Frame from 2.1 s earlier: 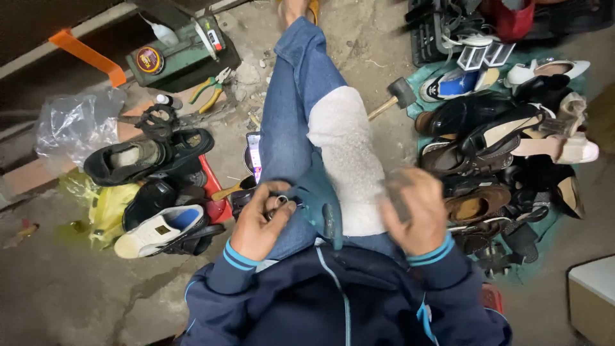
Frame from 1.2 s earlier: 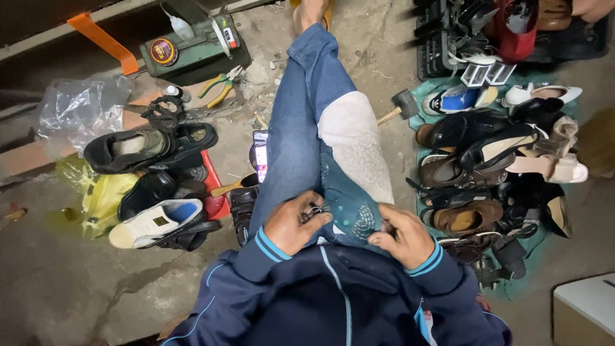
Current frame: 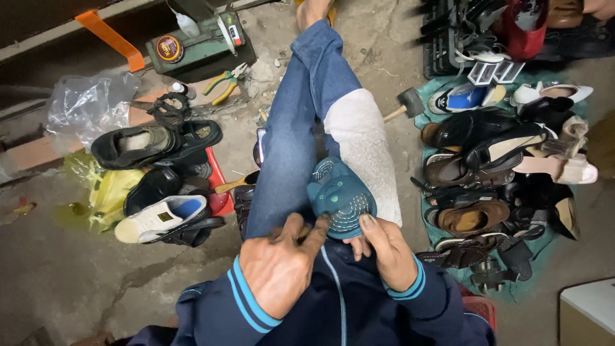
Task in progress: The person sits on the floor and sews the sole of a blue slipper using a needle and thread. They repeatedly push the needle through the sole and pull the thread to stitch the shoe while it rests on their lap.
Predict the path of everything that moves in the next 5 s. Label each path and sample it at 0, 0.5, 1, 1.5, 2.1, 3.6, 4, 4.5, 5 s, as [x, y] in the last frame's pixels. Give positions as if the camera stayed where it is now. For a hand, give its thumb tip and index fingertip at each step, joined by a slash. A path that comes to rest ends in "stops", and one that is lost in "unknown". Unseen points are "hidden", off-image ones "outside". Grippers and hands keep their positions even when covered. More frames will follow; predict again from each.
teal blue slipper: [341, 199] [346, 198] [353, 191] [357, 195] [363, 198] [339, 194] [349, 195] [341, 191] [321, 191]
left hand: [306, 243]/[320, 210] [308, 216]/[313, 206] [322, 200]/[320, 197] [324, 194]/[322, 189] [326, 194]/[324, 187] [318, 223]/[319, 209] [333, 215]/[335, 205] [338, 207]/[337, 207] [299, 214]/[299, 205]
right hand: [368, 218]/[346, 243] [373, 219]/[351, 237] [381, 213]/[357, 232] [385, 216]/[361, 237] [392, 219]/[368, 241] [351, 223]/[358, 218] [363, 221]/[368, 212] [353, 229]/[367, 205] [417, 187]/[427, 185]

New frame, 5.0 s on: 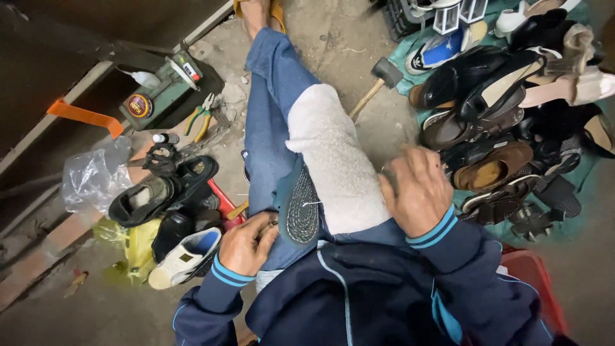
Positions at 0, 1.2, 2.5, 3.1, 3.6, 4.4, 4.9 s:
teal blue slipper: [299, 199] [294, 207] [292, 212] [290, 209] [282, 214] stops
stitching awl with wooden handle: hidden [278, 228] [270, 240] [238, 276] [252, 255] [254, 258] [258, 248]
white sewing thread: [310, 203] [314, 210] [304, 215] [279, 240] [392, 208] [292, 223] [293, 219]
left hand: [277, 230]/[276, 220] [290, 229]/[280, 232] [282, 234]/[267, 253] [258, 268]/[237, 286] [275, 255]/[271, 242] [278, 253]/[282, 250] [280, 239]/[275, 240]
right hand: [379, 175]/[389, 170] [320, 224]/[309, 200] [318, 223]/[299, 224] [327, 228]/[313, 222] [432, 213]/[423, 198] [343, 252]/[343, 237] [287, 259]/[286, 246]

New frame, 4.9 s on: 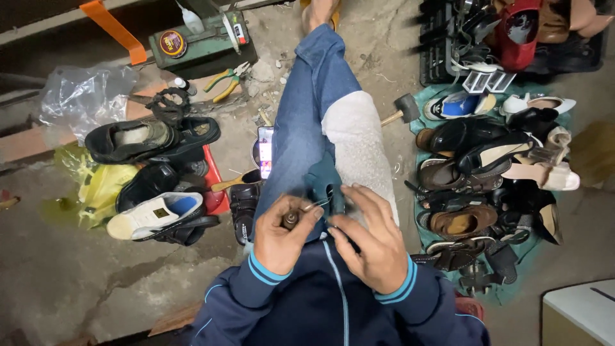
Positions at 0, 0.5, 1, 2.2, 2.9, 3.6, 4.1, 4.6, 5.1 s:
teal blue slipper: [326, 187] [341, 187] [367, 192] [373, 205] [368, 197] [377, 198] [387, 191] [387, 191] [372, 177]
stitching awl with wooden handle: [293, 217] [323, 230] hidden [344, 208] [341, 221] [353, 213] [339, 207] [351, 220] [311, 198]
white sewing thread: [321, 203] hidden hidden [403, 232] [406, 217] [422, 220] [416, 220] [408, 219] [388, 213]
left hand: [317, 215]/[312, 214] [341, 229]/[345, 213] [340, 190]/[345, 181] [346, 209]/[344, 204] [344, 231]/[359, 218] [370, 223]/[364, 215] [363, 204]/[359, 204] [366, 232]/[368, 234] [331, 197]/[335, 216]
right hand: [330, 232]/[335, 219] [349, 213]/[349, 200] [406, 218]/[394, 211] [394, 250]/[391, 241] [397, 233]/[394, 215] [408, 233]/[406, 227] [416, 252]/[415, 237] [424, 233]/[455, 202] [393, 212]/[405, 188]

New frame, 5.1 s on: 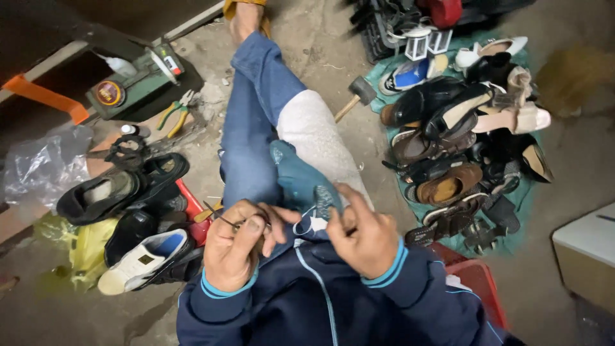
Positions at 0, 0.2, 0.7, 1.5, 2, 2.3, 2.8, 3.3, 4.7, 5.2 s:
teal blue slipper: [306, 182] [279, 195] [263, 202] [270, 193] [284, 198] [276, 197] [291, 190] [295, 194] [292, 198] [292, 201]
stitching awl with wooden handle: [234, 225] [205, 237] [213, 252] [279, 242] [285, 249] [274, 249] [246, 238] hidden hidden hidden
white sewing thread: [306, 222] [271, 223] [299, 206] [278, 231] [310, 233] [305, 227] [218, 233] stops
left hand: [254, 218]/[264, 235] [233, 230]/[241, 236] [237, 245]/[241, 251] [287, 234]/[291, 222] [291, 247]/[294, 222] [283, 247]/[286, 228] [243, 268]/[241, 230] [264, 251]/[269, 217] [262, 245]/[273, 222] [269, 249]/[276, 225]
right hand: [335, 211]/[339, 185] [300, 231]/[304, 192] [394, 183]/[395, 198] [302, 225]/[313, 215] [341, 238]/[364, 257] [308, 247]/[331, 241] [305, 224]/[320, 233] [317, 228]/[325, 237] [317, 230]/[327, 239] [315, 229]/[321, 227]

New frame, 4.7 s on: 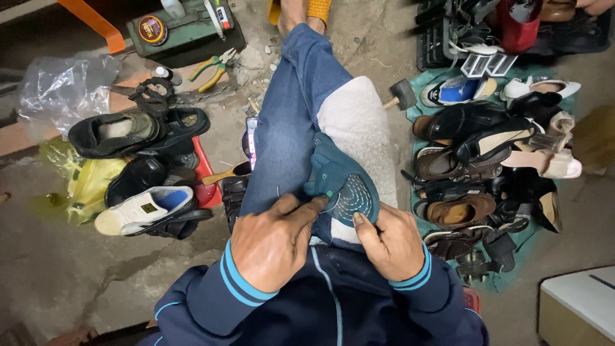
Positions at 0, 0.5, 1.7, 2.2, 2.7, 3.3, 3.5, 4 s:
teal blue slipper: [341, 181] [341, 183] [329, 178] [325, 178] [330, 180] [332, 179] [332, 179] [338, 181]
stitching awl with wooden handle: hidden hidden [299, 192] [292, 193] [296, 193] [306, 196] [300, 200] [240, 244]
white sewing thread: [329, 207] [329, 207] [329, 207] [364, 178] [353, 181] [341, 186] [340, 188] [327, 193]
left hand: [305, 221]/[321, 200] [312, 226]/[324, 204] [307, 204]/[301, 181] [299, 199]/[302, 192] [306, 197]/[307, 194] [302, 204]/[301, 199] [312, 206]/[296, 202] [263, 243]/[233, 262]
right hand: [360, 220]/[366, 231] [359, 218]/[364, 217] [351, 227]/[372, 192] [380, 179]/[379, 163] [376, 191]/[360, 189] [361, 205]/[354, 189] [355, 205]/[348, 194] [357, 198]/[357, 183]

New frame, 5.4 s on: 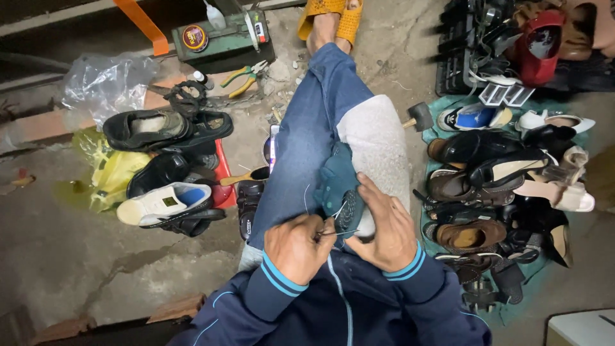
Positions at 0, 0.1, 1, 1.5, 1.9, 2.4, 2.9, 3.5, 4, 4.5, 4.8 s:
teal blue slipper: [339, 190] [340, 190] [345, 182] [344, 187] [345, 189] [346, 190] [346, 190] [349, 190] [361, 191] [366, 187] [366, 185]
stitching awl with wooden handle: [325, 234] [323, 232] [319, 229] [310, 221] [302, 226] [290, 233] [300, 227] [328, 227] [342, 232] [360, 214] [361, 212]
white sewing thread: [308, 200] [332, 213] [340, 207] [336, 204] [339, 209] [345, 217] [341, 207] [348, 211] [359, 211] [330, 201] [330, 201]
left hand: [330, 225]/[317, 236] [329, 226]/[318, 235] [332, 228]/[331, 219] [332, 217]/[332, 212] [330, 225]/[335, 220] [318, 241]/[317, 241] [326, 220]/[312, 229] [340, 224]/[339, 217] [349, 221]/[351, 217] [347, 242]/[354, 213] [342, 236]/[353, 214]
right hand: [342, 229]/[362, 189] [341, 226]/[359, 188] [345, 224]/[372, 178] [343, 222]/[362, 175] [356, 228]/[364, 177] [428, 211]/[414, 204] [374, 210]/[374, 185] [358, 236]/[368, 199] [373, 228]/[374, 221] [382, 225]/[376, 219] [382, 223]/[377, 218]

